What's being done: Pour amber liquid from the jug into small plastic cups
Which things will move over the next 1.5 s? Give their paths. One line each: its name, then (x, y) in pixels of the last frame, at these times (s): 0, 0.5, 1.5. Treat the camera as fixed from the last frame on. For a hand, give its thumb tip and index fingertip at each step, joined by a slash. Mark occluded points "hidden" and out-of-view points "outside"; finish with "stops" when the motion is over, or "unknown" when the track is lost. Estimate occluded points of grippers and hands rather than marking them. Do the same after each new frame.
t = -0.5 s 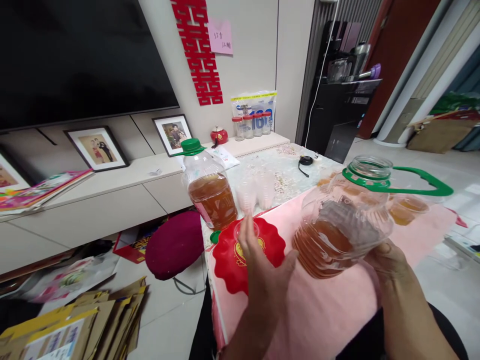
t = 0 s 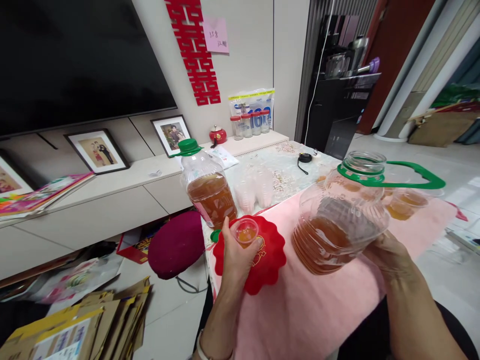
small plastic cup of amber liquid: (246, 233) (247, 233) (305, 309)
left hand: (258, 236)/(225, 218) (259, 235)/(233, 219) (326, 350)/(309, 279)
right hand: (367, 228)/(344, 211) (370, 212)/(364, 209) (342, 302)/(342, 324)

